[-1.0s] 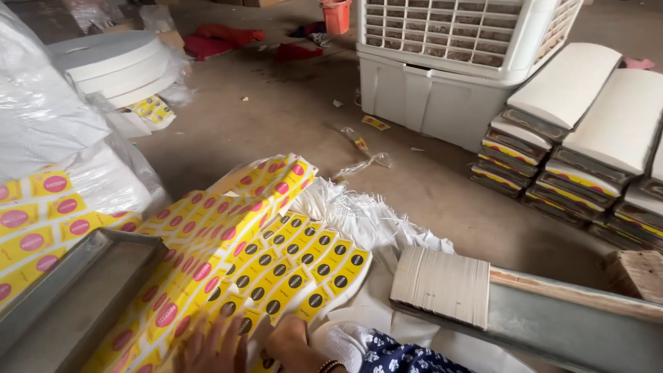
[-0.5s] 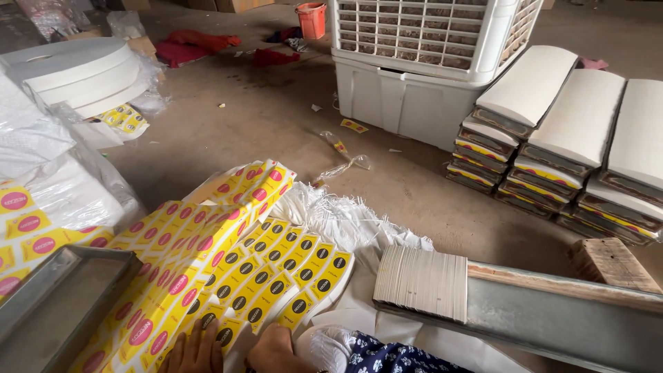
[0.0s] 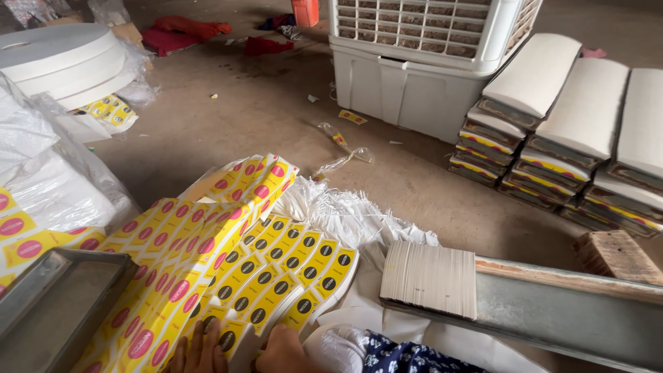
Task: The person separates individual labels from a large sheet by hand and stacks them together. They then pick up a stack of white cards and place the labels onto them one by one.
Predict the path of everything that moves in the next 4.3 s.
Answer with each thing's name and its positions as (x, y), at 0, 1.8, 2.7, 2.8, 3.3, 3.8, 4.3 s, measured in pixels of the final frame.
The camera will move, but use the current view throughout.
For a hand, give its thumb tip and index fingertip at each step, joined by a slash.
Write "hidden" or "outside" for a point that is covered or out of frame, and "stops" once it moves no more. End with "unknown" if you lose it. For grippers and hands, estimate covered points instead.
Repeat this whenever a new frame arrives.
small stack of yellow labels with black circles: hidden (273, 328) outside outside outside (519, 297) (504, 281)
right hand: outside/(282, 360) (283, 308)/(276, 300) outside outside outside (515, 289)/(519, 285) (494, 276)/(501, 276)

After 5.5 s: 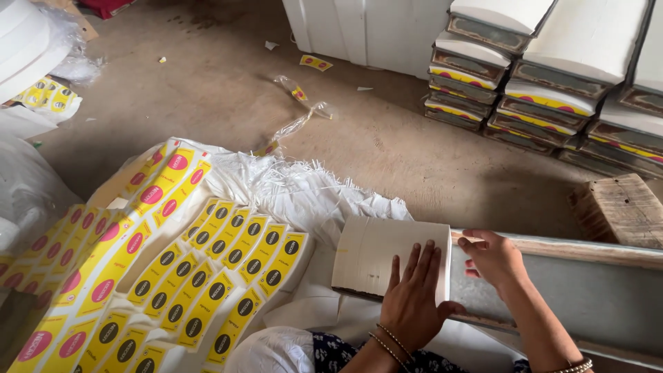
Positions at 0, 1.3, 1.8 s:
left hand: (465, 310)/(434, 251) (221, 273)/(230, 275) (183, 282)/(202, 257)
right hand: (459, 241)/(463, 234) (449, 255)/(457, 235) (250, 253)/(252, 263)

